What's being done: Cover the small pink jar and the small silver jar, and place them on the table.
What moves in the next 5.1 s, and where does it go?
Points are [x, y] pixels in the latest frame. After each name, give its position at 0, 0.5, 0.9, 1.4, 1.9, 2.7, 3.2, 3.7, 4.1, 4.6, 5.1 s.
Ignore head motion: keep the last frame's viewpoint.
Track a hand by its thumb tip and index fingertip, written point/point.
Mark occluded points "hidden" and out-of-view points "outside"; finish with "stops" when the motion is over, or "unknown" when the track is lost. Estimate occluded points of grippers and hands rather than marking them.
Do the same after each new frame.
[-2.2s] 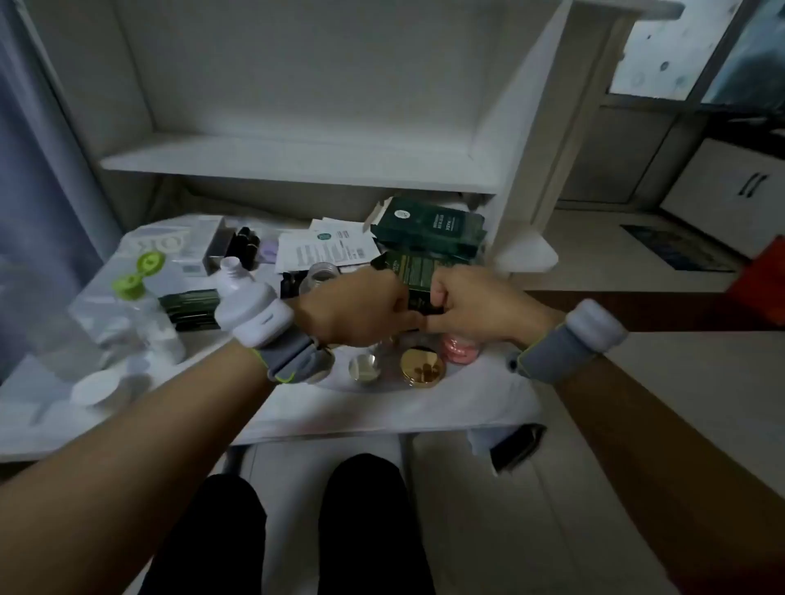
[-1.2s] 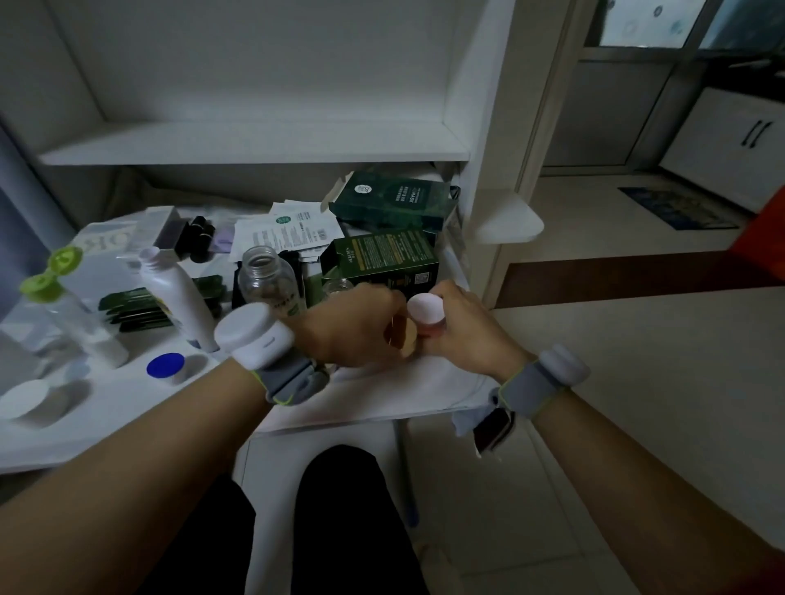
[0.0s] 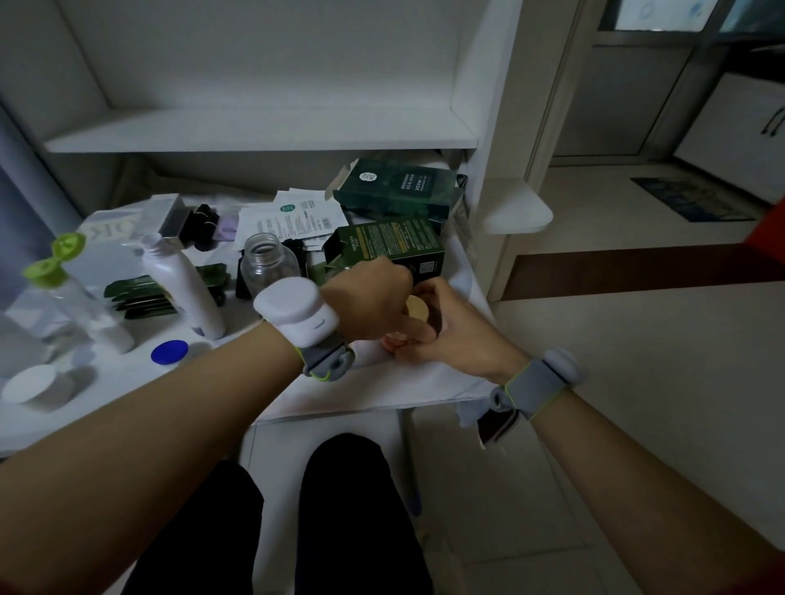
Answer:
small pink jar: [396, 340] [395, 343] [393, 343] [394, 343] [394, 344] [392, 343] [394, 346] [394, 345] [394, 348] [421, 307] [420, 318]
wide gold jar lid: [415, 309] [420, 313] [418, 311] [417, 314] [412, 320] [416, 314] [418, 319] [416, 315] [418, 317] [416, 278] [433, 288]
left hand: [435, 333]/[393, 306] [433, 339]/[414, 290] [430, 326]/[407, 290] [433, 329]/[398, 306] [405, 339]/[418, 308] [427, 334]/[405, 297] [410, 338]/[425, 306] [431, 330]/[397, 303] [427, 331]/[395, 315] [423, 285]/[418, 282] [423, 302]/[429, 272]
right hand: [392, 353]/[412, 296] [395, 353]/[414, 296] [393, 354]/[413, 297] [394, 356]/[410, 298] [394, 352]/[408, 300] [395, 354]/[408, 297] [395, 355]/[407, 293] [399, 356]/[409, 298] [397, 358]/[408, 299] [430, 291]/[398, 283] [425, 333]/[414, 291]

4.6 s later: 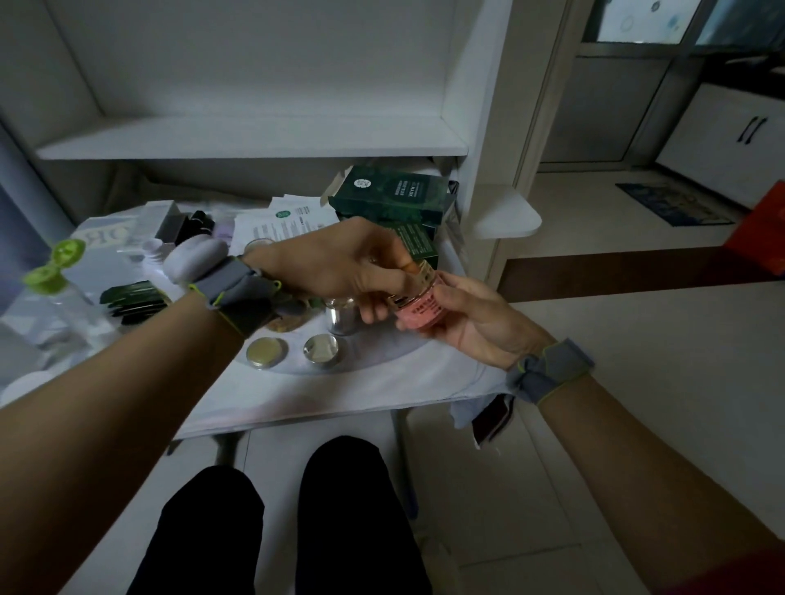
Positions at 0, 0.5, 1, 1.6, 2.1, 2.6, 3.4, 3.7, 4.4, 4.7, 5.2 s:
small pink jar: [421, 308] [420, 319] [423, 322] [437, 319] stops
wide gold jar lid: [415, 280] [431, 290] [430, 303] [439, 302] stops
small silver jar: [341, 315] [341, 315] [341, 315] [341, 315] [316, 301] [302, 301] [295, 307] [310, 313] [318, 313] [319, 310] [345, 292]
silver jar lid: [321, 350] [321, 350] [321, 350] [323, 351] [309, 306] [304, 290] [287, 299] [295, 281] [302, 298] [305, 295] [339, 269]
left hand: [420, 288]/[415, 285] [419, 304]/[425, 276] [330, 325]/[337, 336] [325, 363]/[335, 348] [311, 318]/[318, 294] [328, 272]/[315, 260] [314, 271]/[296, 307] [324, 296]/[306, 264] [325, 292]/[309, 272] [325, 283]/[302, 277] [328, 265]/[312, 265]
right hand: [427, 293]/[395, 286] [422, 334]/[410, 294] [414, 331]/[430, 287] [343, 316]/[351, 278] [324, 316]/[349, 289] [323, 310]/[337, 273] [313, 315]/[325, 280] [316, 312]/[329, 277] [320, 317]/[334, 281] [320, 316]/[332, 282] [338, 307]/[352, 275]

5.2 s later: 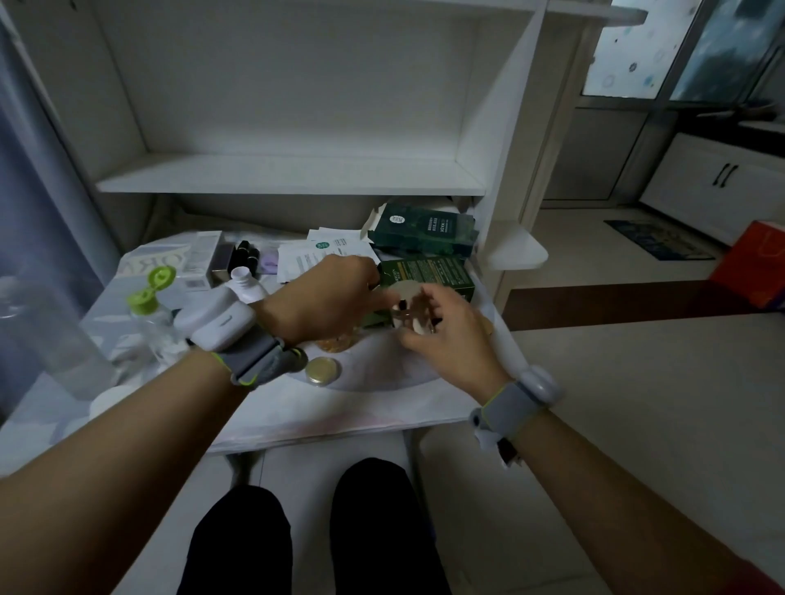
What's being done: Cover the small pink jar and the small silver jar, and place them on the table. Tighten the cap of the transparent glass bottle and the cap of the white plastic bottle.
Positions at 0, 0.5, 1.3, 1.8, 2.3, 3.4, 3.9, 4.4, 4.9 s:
small silver jar: [413, 315] [416, 338] [426, 333] stops
silver jar lid: [406, 296] [420, 312] stops
clear glass bottle with yellow capsules: [337, 337] [337, 337] [337, 337] [335, 305] [330, 289] [327, 278] [334, 262] [327, 263] [329, 267]
small gold bottle cap: [321, 371] [321, 371] [313, 333] [308, 308] [301, 259] [291, 260] [298, 241] [292, 252] [294, 256]
left hand: [397, 292]/[376, 291] [341, 311]/[342, 331] [326, 385]/[335, 373] [321, 320]/[319, 311] [317, 265]/[310, 255] [310, 236]/[270, 287] [305, 248]/[305, 231] [306, 228]/[275, 271] [307, 254]/[283, 267]
right hand: [395, 329]/[407, 301] [402, 342]/[426, 311] [355, 314]/[360, 280] [316, 330]/[345, 287] [313, 317]/[333, 274] [325, 305]/[340, 256] [336, 290]/[351, 242] [336, 290]/[343, 242] [333, 292]/[339, 243]

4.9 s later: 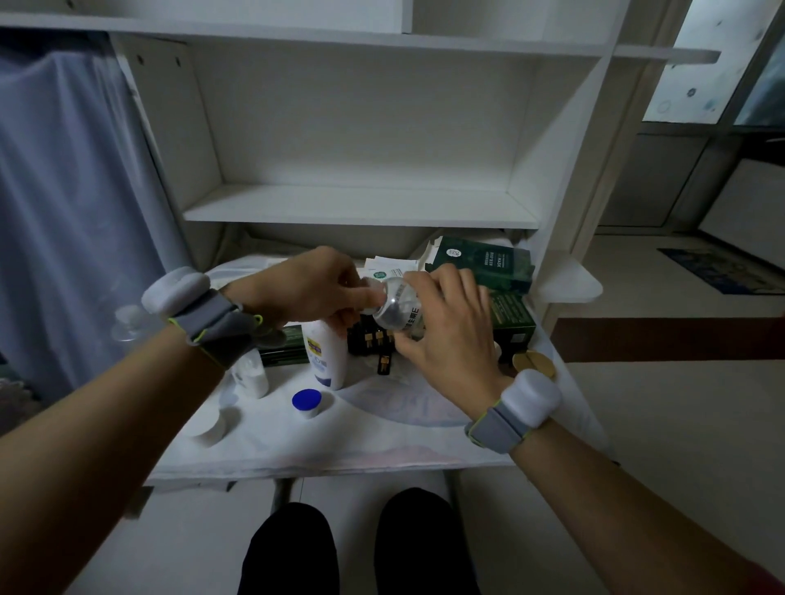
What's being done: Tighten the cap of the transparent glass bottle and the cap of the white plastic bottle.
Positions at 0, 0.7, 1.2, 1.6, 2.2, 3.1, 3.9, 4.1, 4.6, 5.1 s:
clear glass bottle with yellow capsules: [405, 308] [404, 312] [409, 314] [404, 323] [422, 354] [413, 351] stops
small gold bottle cap: [372, 296] [374, 298] [381, 298] [376, 306] [427, 319] stops
white plastic lotion bottle: [325, 350] [325, 350] [325, 350] [325, 350] [325, 350] [325, 350] [320, 342] [321, 344] [315, 339] [314, 333]
blue bottle cap: [307, 401] [307, 401] [307, 401] [307, 401] [307, 401] [307, 401] [302, 393] [284, 357] [287, 281] [290, 284]
left hand: [384, 295]/[360, 304] [390, 284]/[372, 291] [390, 293]/[375, 290] [387, 296]/[370, 300] [390, 322]/[384, 327] [313, 396]/[327, 376] [307, 405]/[317, 387] [293, 373]/[300, 357] [307, 293]/[305, 271] [306, 300]/[305, 277]
right hand: [403, 330]/[411, 283] [389, 337]/[401, 288] [393, 338]/[405, 291] [384, 349]/[399, 298] [407, 362]/[437, 333] [334, 357]/[347, 311] [318, 359]/[338, 334] [312, 355]/[334, 337] [316, 346]/[329, 328] [315, 342]/[327, 321]

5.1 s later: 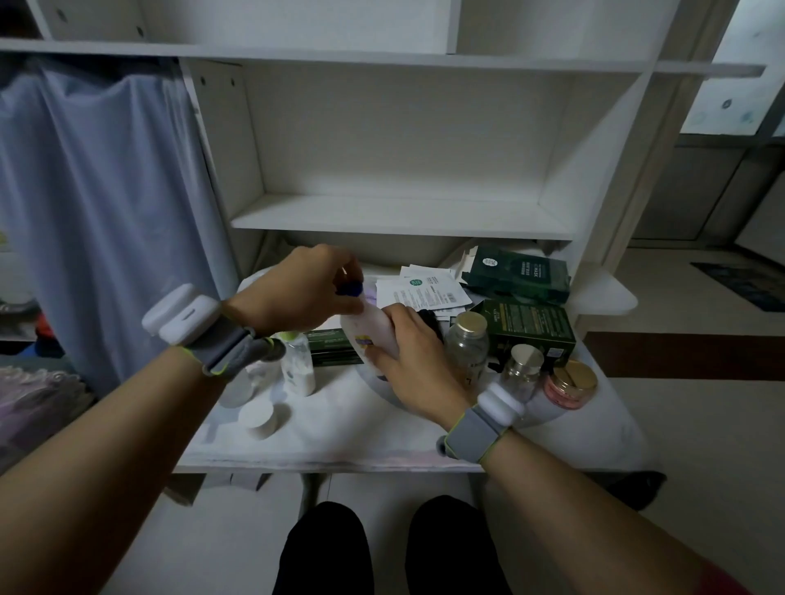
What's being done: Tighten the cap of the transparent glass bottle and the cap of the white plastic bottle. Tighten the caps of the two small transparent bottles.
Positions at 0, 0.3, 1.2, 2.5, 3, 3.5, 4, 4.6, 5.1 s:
white plastic lotion bottle: [370, 334] [375, 334] [380, 339] [387, 344] stops
blue bottle cap: [350, 287] hidden hidden [371, 297] [399, 306] [396, 308] stops
left hand: [362, 302]/[361, 281] [384, 287]/[350, 292] [377, 300]/[356, 306] [394, 306]/[393, 296] [377, 301]/[386, 276] [366, 304]/[381, 284] [307, 344]/[317, 337] [261, 426]/[283, 390] [264, 424]/[283, 391]
right hand: [367, 343]/[377, 323] [373, 341]/[384, 322] [378, 347]/[388, 328] [378, 354]/[391, 330] [389, 355]/[406, 322] [386, 339]/[407, 309] [335, 335]/[336, 310] [294, 372]/[315, 349] [285, 366]/[303, 346]

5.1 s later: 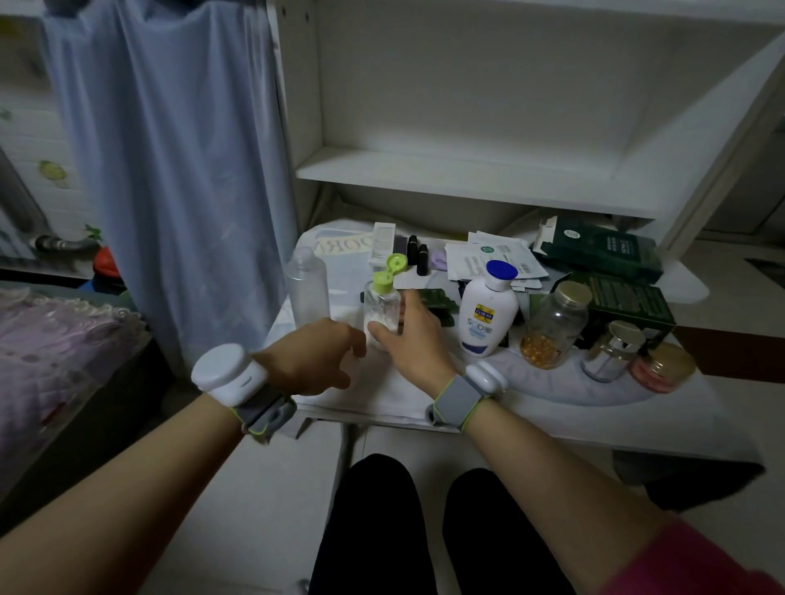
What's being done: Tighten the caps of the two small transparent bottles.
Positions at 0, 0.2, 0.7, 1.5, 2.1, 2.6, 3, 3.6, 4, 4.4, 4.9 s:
tall translucent plastic bottle: [308, 292] [308, 292] [308, 292] [295, 290] [346, 324] [364, 333] [365, 334] [366, 337] [360, 343] [320, 301] [333, 294]
white bottle cap: [348, 364] [350, 346] [334, 261] [296, 242] [331, 272] [343, 281] [349, 286] [347, 283] [343, 282] [319, 252] [333, 251]
left hand: [352, 375]/[367, 345] [356, 358]/[368, 329] [345, 257]/[347, 229] [315, 239]/[303, 222] [338, 288]/[358, 253] [365, 284]/[363, 264] [344, 285]/[349, 264] [373, 284]/[351, 283] [363, 282]/[361, 276] [340, 239]/[331, 236] [343, 246]/[332, 239]
right hand: [372, 321]/[388, 302] [374, 320]/[389, 305] [372, 292]/[385, 277] [289, 297]/[316, 276] [325, 328]/[345, 295] [340, 340]/[360, 306] [341, 345]/[362, 313] [338, 338]/[362, 305] [337, 339]/[356, 305] [396, 298]/[411, 295] [369, 311]/[393, 296]

